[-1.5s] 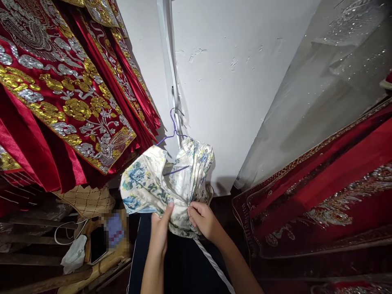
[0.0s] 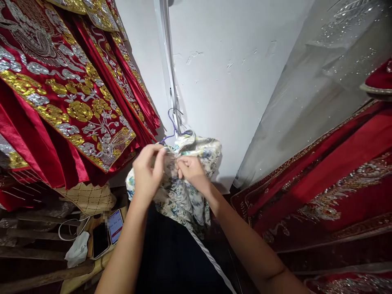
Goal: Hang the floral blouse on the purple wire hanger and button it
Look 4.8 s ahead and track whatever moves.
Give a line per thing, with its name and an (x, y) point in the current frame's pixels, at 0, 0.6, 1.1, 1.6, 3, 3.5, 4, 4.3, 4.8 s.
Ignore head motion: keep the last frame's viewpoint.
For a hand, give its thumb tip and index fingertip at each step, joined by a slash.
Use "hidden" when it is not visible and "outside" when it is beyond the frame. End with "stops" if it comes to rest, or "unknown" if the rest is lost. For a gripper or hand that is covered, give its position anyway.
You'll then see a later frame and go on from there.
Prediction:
floral blouse: (183, 184) (183, 197) (191, 220) (195, 194) (190, 186) (199, 182) (192, 183) (187, 177) (179, 244)
purple wire hanger: (176, 139) (176, 139) (176, 139) (176, 139) (183, 144) (181, 140) (176, 143) (154, 144) (161, 202)
left hand: (162, 152)/(164, 153) (158, 196)/(160, 200) (185, 200)/(190, 190) (169, 207)/(164, 214) (150, 159)/(155, 152) (143, 153)/(145, 147) (148, 152)/(151, 151) (147, 141)/(148, 149) (182, 169)/(178, 179)
right hand: (179, 166)/(178, 173) (194, 217)/(199, 228) (188, 198)/(176, 204) (209, 153)/(205, 148) (220, 157)/(222, 136) (227, 140)/(224, 153) unknown

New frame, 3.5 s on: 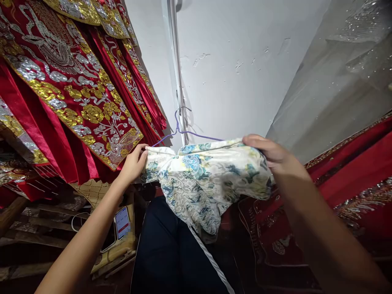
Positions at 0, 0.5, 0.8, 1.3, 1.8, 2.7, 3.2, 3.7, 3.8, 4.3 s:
floral blouse: (202, 184) (195, 184) (189, 179) (178, 244) (189, 180) (177, 182) (177, 181) (192, 175) (191, 175) (184, 179)
purple wire hanger: (184, 142) (178, 145) (157, 145) (159, 202) (201, 144) (180, 146) stops
left hand: (148, 153)/(151, 148) (153, 152)/(156, 151) (152, 141)/(153, 150) (183, 171)/(180, 180) (160, 170)/(175, 172) (183, 210)/(181, 201) (183, 216)/(175, 207) (192, 207)/(193, 209) (193, 209)/(195, 213) (192, 199)/(190, 191)

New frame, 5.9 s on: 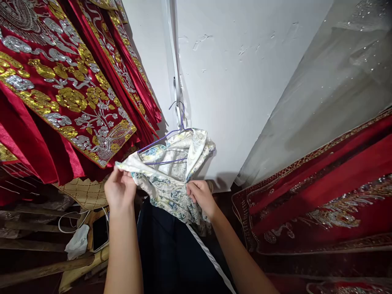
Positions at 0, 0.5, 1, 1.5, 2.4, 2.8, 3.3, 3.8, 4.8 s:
floral blouse: (173, 176) (193, 193) (197, 232) (192, 197) (192, 196) (187, 194) (182, 192) (185, 194) (202, 179)
purple wire hanger: (178, 144) (178, 144) (178, 144) (178, 144) (211, 137) (197, 144) (200, 143) (196, 145) (187, 141)
left hand: (120, 164)/(124, 166) (159, 194)/(163, 202) (187, 199)/(198, 195) (176, 205)/(173, 211) (161, 190)/(152, 183) (155, 182)/(147, 185) (139, 172)/(133, 178) (160, 152)/(162, 150) (158, 151)/(161, 150)
right hand: (188, 187)/(188, 197) (194, 202)/(193, 212) (187, 221)/(186, 213) (193, 157)/(189, 142) (227, 169)/(226, 168) (211, 172)/(214, 174) (213, 172)/(215, 171) (200, 177)/(193, 176) unknown

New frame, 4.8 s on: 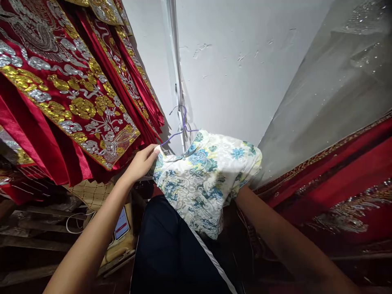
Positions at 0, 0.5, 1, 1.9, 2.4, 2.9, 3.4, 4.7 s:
floral blouse: (202, 180) (206, 171) (190, 227) (188, 176) (192, 181) (189, 186) (190, 197) (175, 195)
purple wire hanger: (187, 143) (198, 129) (173, 163) (175, 140) (182, 149) (176, 159) (179, 167) (183, 162)
left hand: (159, 153)/(162, 152) (151, 146)/(152, 144) (178, 169)/(181, 171) (147, 171)/(150, 163) (164, 181)/(165, 178) (164, 181)/(163, 186) (162, 192)/(162, 184) (175, 217)/(176, 217)

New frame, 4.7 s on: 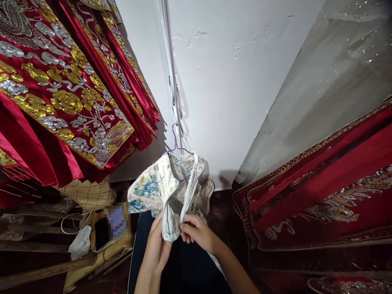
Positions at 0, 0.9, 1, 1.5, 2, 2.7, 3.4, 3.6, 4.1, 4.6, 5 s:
floral blouse: (171, 192) (173, 187) (173, 186) (181, 184) (179, 189) (185, 183) (189, 188) (192, 193) (206, 198) (201, 232) (201, 216)
left hand: (171, 215)/(173, 215) (171, 216)/(171, 211) (177, 221)/(175, 211) (192, 223)/(195, 224) (200, 223)/(199, 230) (167, 169)/(169, 168) (174, 216)/(173, 223) (187, 228)/(190, 234) (210, 236)/(211, 245) (198, 221)/(200, 206) (181, 221)/(181, 226)
right hand: (178, 226)/(182, 234) (180, 223)/(183, 238) (182, 220)/(183, 234) (188, 221)/(188, 231) (190, 164)/(188, 173) (187, 181)/(186, 189) (199, 209)/(202, 218) (204, 215)/(207, 225) (196, 205)/(201, 219) unknown

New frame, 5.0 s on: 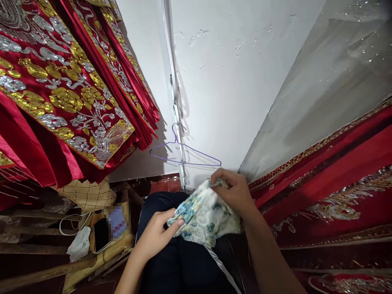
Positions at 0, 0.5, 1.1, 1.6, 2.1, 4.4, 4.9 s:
floral blouse: (203, 216) (177, 215) (184, 202) (183, 203) (186, 200) (192, 210) (164, 230)
purple wire hanger: (180, 154) (180, 154) (180, 154) (193, 150) (196, 156) (157, 178) (168, 191)
left hand: (183, 221)/(183, 226) (157, 210)/(158, 208) (168, 224)/(168, 231) (148, 209)/(158, 210) (145, 190)/(156, 182) (150, 176)/(152, 173) (180, 169)/(183, 173)
right hand: (211, 187)/(210, 186) (198, 176)/(194, 167) (184, 167)/(181, 161) (209, 173)/(213, 175) (210, 183)/(212, 185) (254, 228)/(205, 208) (204, 172)/(201, 177)

